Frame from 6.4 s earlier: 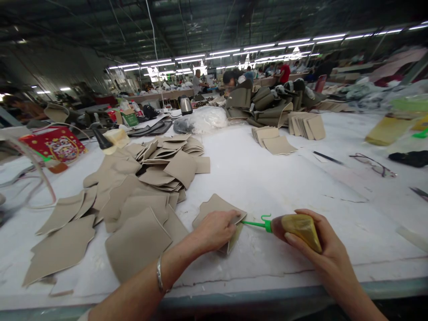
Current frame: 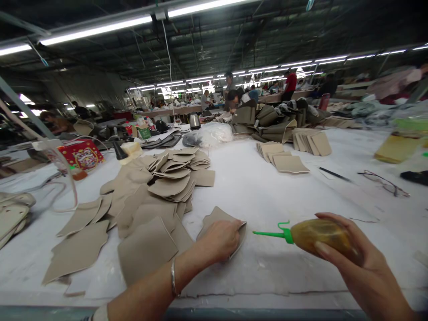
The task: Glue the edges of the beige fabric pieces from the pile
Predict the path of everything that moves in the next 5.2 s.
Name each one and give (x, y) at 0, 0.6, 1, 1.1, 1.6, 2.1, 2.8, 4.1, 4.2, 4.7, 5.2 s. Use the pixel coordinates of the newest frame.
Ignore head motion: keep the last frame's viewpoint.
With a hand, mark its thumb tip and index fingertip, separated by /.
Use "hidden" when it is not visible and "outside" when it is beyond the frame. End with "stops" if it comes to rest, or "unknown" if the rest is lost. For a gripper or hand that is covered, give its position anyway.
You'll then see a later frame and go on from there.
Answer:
glue bottle with green nozzle: (321, 239) (287, 236) (291, 237) (290, 234) (292, 239) (288, 256) (293, 260) (293, 244) (293, 245) (297, 238) (296, 236)
left hand: (236, 230)/(243, 226) (236, 237)/(242, 234) (237, 237)/(241, 234) (237, 236)/(241, 234) (236, 238)/(240, 235) (236, 239)/(241, 231) (238, 241)/(241, 230) (235, 236)/(246, 226) (234, 236)/(245, 226) (234, 238)/(246, 226) (235, 240)/(244, 225)
right hand: (315, 240)/(317, 218) (278, 238)/(285, 218) (280, 238)/(287, 218) (281, 236)/(289, 217) (283, 241)/(289, 221) (284, 254)/(286, 233) (287, 265)/(289, 240) (286, 246)/(293, 226) (285, 246)/(291, 226) (289, 240)/(299, 223) (290, 236)/(299, 221)

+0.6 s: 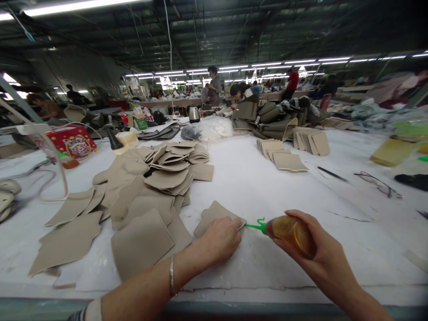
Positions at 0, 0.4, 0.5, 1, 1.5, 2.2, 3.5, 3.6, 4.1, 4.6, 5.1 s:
glue bottle with green nozzle: (289, 234) (292, 234) (292, 232) (293, 237) (289, 253) (293, 257) (294, 241) (293, 242) (298, 235) (297, 233) (296, 240)
left hand: (234, 232)/(240, 229) (236, 232)/(240, 229) (236, 232)/(240, 229) (235, 233)/(239, 230) (236, 234)/(240, 227) (237, 236)/(240, 226) (234, 232)/(245, 222) stops
right hand: (279, 235)/(287, 215) (281, 235)/(289, 215) (282, 233)/(291, 214) (284, 238)/(291, 219) (284, 251)/(287, 230) (287, 262)/(290, 237) (287, 243)/(294, 224) (285, 243)/(291, 224) (290, 237)/(300, 220) (291, 233)/(300, 219) (290, 240)/(297, 226)

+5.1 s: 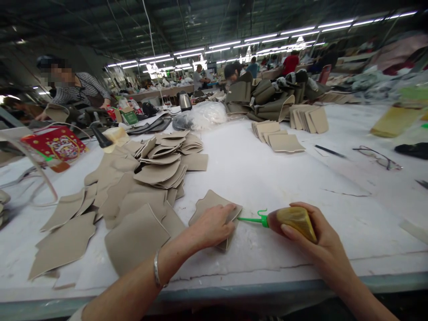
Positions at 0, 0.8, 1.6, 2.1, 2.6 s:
glue bottle with green nozzle: (290, 222) (292, 217) (292, 217) (286, 236) (283, 247)
right hand: (284, 223)/(291, 208) (286, 217)/(296, 204) (286, 217)/(294, 203) (281, 235)/(284, 219) (278, 245)/(281, 226)

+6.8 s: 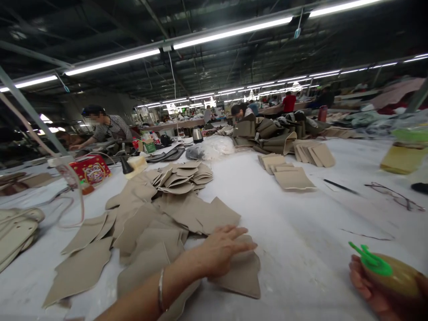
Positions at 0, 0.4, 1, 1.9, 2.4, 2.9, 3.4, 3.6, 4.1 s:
glue bottle with green nozzle: hidden hidden (392, 278) (346, 265) (297, 253) (297, 254) (300, 251) (301, 250) (302, 264)
small stack of beige fabric pieces: (237, 269) (227, 270) (234, 256) (228, 251) stops
left hand: (228, 259)/(255, 246) (238, 251)/(249, 252) (223, 259)/(225, 239) (236, 255)/(249, 244) (241, 257)/(250, 248) (244, 259)/(247, 254) (245, 262)/(248, 249) (245, 262)/(247, 253) (246, 267)/(246, 251)

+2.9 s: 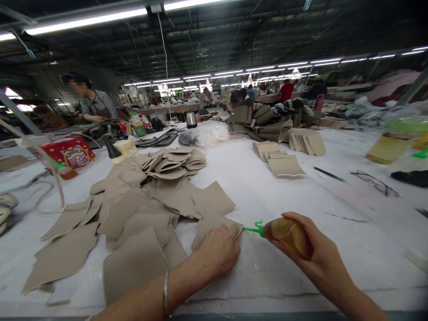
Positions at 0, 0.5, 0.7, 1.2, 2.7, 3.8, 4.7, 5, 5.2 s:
glue bottle with green nozzle: (286, 235) (289, 233) (290, 232) (289, 244) (290, 241) (293, 238) (294, 243) (293, 242) (290, 262)
right hand: (277, 237)/(284, 217) (279, 234)/(285, 216) (281, 233)/(287, 215) (284, 242)/(285, 223) (286, 245)/(289, 225) (284, 239)/(291, 220) (288, 244)/(293, 227) (288, 243)/(292, 226) (286, 260)/(285, 240)

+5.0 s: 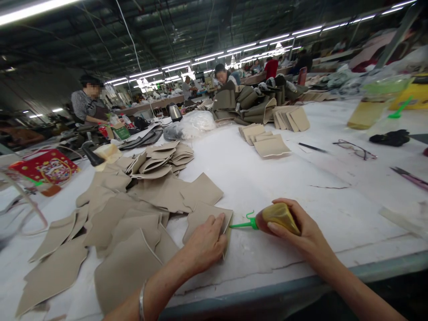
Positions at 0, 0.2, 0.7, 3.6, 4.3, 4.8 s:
glue bottle with green nozzle: (276, 220) (273, 240) (279, 239) (330, 176) (314, 183) (318, 185)
left hand: (221, 234)/(224, 216) (222, 234)/(224, 216) (219, 233)/(224, 216) (346, 182)/(318, 163) (324, 190)/(313, 168) (325, 191)/(318, 170)
right hand: (271, 222)/(275, 205) (269, 238)/(269, 219) (274, 239)/(272, 220) unknown

